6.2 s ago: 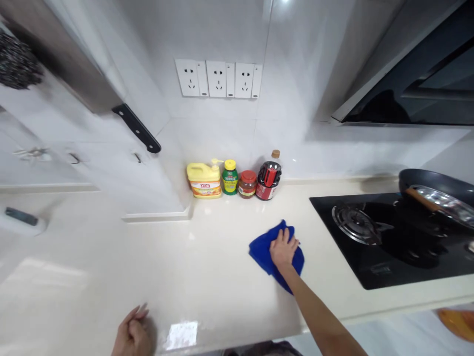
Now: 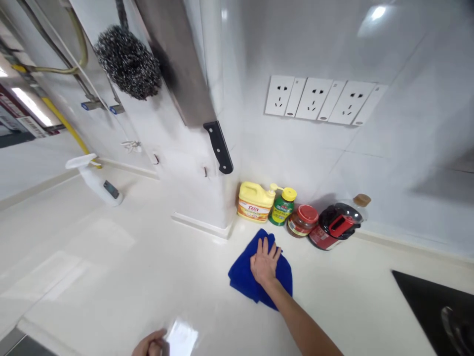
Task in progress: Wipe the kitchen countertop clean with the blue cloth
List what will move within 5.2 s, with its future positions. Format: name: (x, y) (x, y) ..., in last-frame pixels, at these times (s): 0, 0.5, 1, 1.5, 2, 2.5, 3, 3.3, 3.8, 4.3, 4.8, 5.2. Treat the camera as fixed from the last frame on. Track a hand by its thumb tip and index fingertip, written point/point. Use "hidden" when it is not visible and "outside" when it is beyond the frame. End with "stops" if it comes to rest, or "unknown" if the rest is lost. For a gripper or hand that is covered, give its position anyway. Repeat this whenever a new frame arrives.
blue cloth: (260, 270) (242, 264) (254, 321) (270, 340) outside (190, 280) (261, 297) outside (204, 349) (128, 290) (213, 340) (184, 348)
right hand: (256, 256)/(261, 240) (233, 254)/(234, 236) (243, 303)/(245, 277) outside outside outside outside outside outside outside outside outside

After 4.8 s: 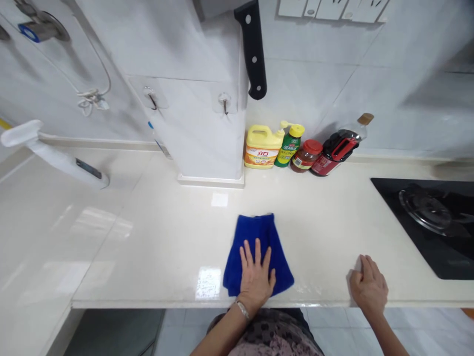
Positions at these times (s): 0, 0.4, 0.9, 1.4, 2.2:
blue cloth: (257, 256) (237, 268) (129, 258) (169, 268) (228, 267)
left hand: (271, 269)/(269, 246) (239, 281)/(248, 264) (142, 258)/(141, 244) (186, 273)/(178, 255) (233, 284)/(240, 264)

